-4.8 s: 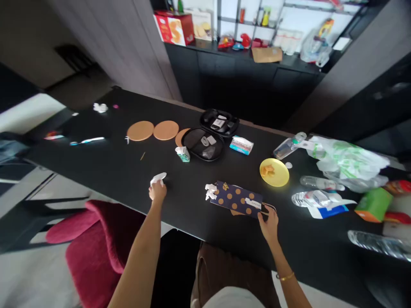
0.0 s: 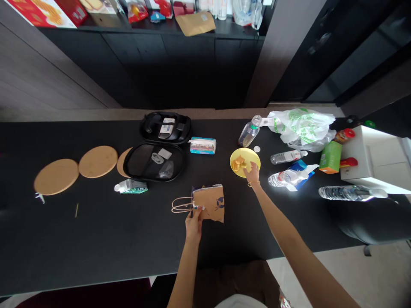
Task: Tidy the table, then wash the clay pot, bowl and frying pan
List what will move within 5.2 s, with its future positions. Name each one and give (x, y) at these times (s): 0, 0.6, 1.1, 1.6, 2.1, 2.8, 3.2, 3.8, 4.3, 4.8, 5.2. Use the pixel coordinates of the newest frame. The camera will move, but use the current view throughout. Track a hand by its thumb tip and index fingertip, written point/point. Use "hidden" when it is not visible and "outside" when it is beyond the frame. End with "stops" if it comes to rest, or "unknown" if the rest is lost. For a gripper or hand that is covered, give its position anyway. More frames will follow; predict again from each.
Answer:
navy polka-dot and brown paper bag: (208, 204) (213, 206) (211, 207) (211, 205) (210, 204) (204, 201) (246, 213) (400, 282) outside outside outside
yellow plate: (245, 163) (245, 163) (245, 163) (245, 163) (245, 162) (242, 193) (280, 222) outside outside outside outside
orange fruit peels: (239, 163) (239, 163) (239, 163) (239, 163) (238, 162) (233, 192) (270, 215) outside outside outside outside
small round yellow fruit: hidden (249, 169) (251, 168) hidden hidden (254, 216) hidden hidden hidden hidden hidden
left hand: (202, 207)/(199, 205) (206, 209)/(204, 206) (204, 210)/(202, 207) (204, 208)/(203, 206) (203, 207)/(202, 204) (198, 206)/(196, 204) (239, 214)/(238, 209) (400, 278)/(387, 265) outside outside outside
right hand: (244, 168)/(249, 162) (254, 167)/(248, 167) (254, 165)/(250, 162) (249, 172)/(250, 173) (253, 173)/(255, 176) (252, 206)/(252, 205) (290, 240)/(287, 237) outside outside outside outside

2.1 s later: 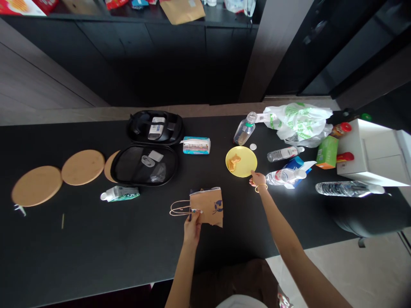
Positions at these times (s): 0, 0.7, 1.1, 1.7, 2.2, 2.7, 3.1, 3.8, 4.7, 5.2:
navy polka-dot and brown paper bag: (206, 207) (201, 211) (270, 233) outside outside outside outside outside outside outside
yellow plate: (241, 161) (239, 193) (279, 222) outside outside outside outside outside (394, 189) (405, 186)
orange fruit peels: (234, 161) (230, 193) (268, 215) outside outside outside outside outside hidden hidden
left hand: (199, 210)/(198, 207) (193, 210)/(191, 208) (236, 216)/(235, 211) (395, 272)/(382, 258) outside outside outside outside outside/(406, 172) outside/(407, 179)
right hand: (250, 172)/(252, 175) (249, 207)/(249, 205) (288, 240)/(285, 236) outside outside outside outside outside (393, 193)/(391, 193) (406, 182)/(399, 183)

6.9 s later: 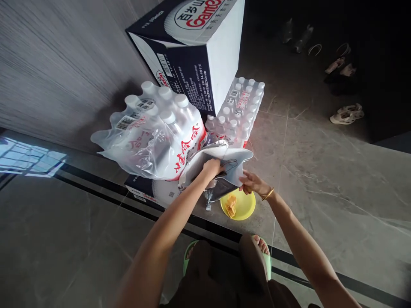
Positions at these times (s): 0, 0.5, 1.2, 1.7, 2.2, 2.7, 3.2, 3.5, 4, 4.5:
navy polka-dot and brown paper bag: (223, 169) (215, 169) (199, 169) (199, 169) (199, 169) (199, 169) (199, 169) (199, 169) (199, 169) hidden
yellow plate: (238, 204) (238, 204) (280, 203) (223, 179) (227, 165) (207, 179) (212, 184) (227, 164) (231, 149) hidden
orange fruit peels: (231, 205) (231, 205) (268, 211) (241, 191) (220, 174) hidden hidden hidden hidden hidden
silver foil bag: (220, 171) (230, 177) (224, 176) (221, 176) (217, 178) (226, 175) (231, 174) (220, 178) (240, 169) (240, 169)
left hand: (227, 164)/(221, 168) (232, 199)/(229, 190) (223, 207)/(226, 205) (222, 208)/(224, 207) (220, 202)/(222, 204) (212, 192)/(190, 185) (216, 188)/(205, 177) (209, 190)/(192, 182) (204, 203)/(199, 176) unknown
right hand: (240, 179)/(239, 179) (257, 197)/(257, 201) (297, 203)/(297, 206) (251, 179)/(245, 179) (246, 171)/(253, 175) (226, 188)/(230, 189) (231, 195)/(231, 196) (245, 177)/(251, 180) (250, 167)/(255, 178) unknown

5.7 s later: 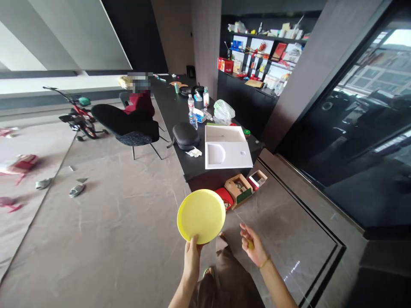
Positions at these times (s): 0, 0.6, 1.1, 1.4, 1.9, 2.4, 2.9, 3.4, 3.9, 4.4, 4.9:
yellow plate: (201, 216) (180, 175) (186, 163) stops
small round yellow fruit: (250, 245) (197, 169) hidden hidden hidden hidden (195, 166) hidden hidden hidden hidden
closed black hard case: (186, 134) (186, 134) (186, 134) (184, 135) (175, 125) (218, 131) (216, 130) (216, 130) hidden hidden hidden
white box with hinged lid: (227, 146) (227, 146) (227, 146) (227, 146) (227, 146) (227, 146) (227, 146) (222, 135) (221, 138) (221, 141) (220, 136)
left hand: (198, 233)/(199, 230) (177, 184)/(178, 188) (171, 151)/(172, 156) unknown
right hand: (245, 226)/(242, 225) (193, 160)/(196, 161) (197, 137)/(202, 139) (191, 131)/(198, 134) (181, 130)/(190, 132) (217, 137)/(221, 141) (204, 162)/(204, 167) (202, 134)/(209, 134) (200, 142)/(206, 140) (217, 146)/(222, 151) (217, 145)/(226, 152)

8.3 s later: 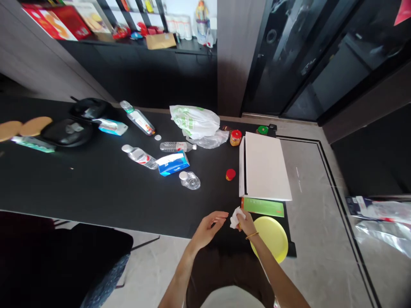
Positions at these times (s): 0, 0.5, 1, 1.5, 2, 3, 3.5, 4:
small round yellow fruit: hidden hidden hidden (224, 200) hidden (234, 191) stops
crumpled white paper towel: (236, 218) (217, 189) (205, 186) stops
white plastic bag with green print: (195, 121) (195, 121) (184, 85) (132, 147) (23, 276) (93, 245) (105, 243) (123, 260)
left hand: (221, 218)/(225, 215) (193, 133)/(190, 120) (164, 80)/(165, 79) unknown
right hand: (234, 212)/(234, 215) (216, 187)/(219, 193) (205, 190)/(212, 182) (221, 195)/(223, 194) (227, 193)/(230, 187) unknown

